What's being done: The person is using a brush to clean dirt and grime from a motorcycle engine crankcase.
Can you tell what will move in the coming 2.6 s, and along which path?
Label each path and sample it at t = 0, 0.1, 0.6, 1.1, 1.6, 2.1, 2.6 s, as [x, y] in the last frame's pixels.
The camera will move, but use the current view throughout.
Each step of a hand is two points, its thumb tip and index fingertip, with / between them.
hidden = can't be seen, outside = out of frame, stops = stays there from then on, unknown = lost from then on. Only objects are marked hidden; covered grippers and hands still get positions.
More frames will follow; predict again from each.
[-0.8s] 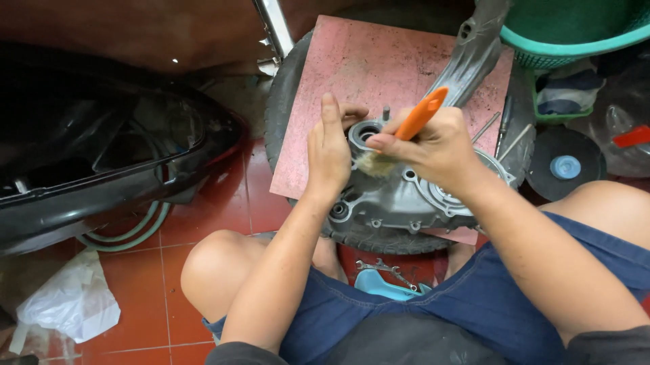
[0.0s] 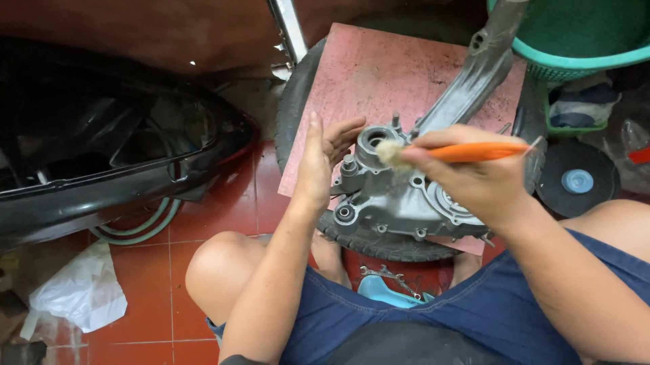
orange-handled paintbrush: [452, 153] [454, 159] [434, 174] [432, 153] [474, 118] [455, 82] [455, 87]
left hand: [312, 115]/[366, 116] [314, 113]/[366, 115] [330, 118]/[361, 118] [327, 117]/[364, 116] [333, 118]/[366, 122] [342, 121]/[369, 122] [347, 118]/[370, 117]
right hand: [402, 153]/[410, 149] [406, 157]/[412, 146] [397, 170]/[399, 171] [392, 159]/[394, 158] [433, 111]/[441, 119] [437, 70]/[444, 89] [427, 79]/[432, 94]

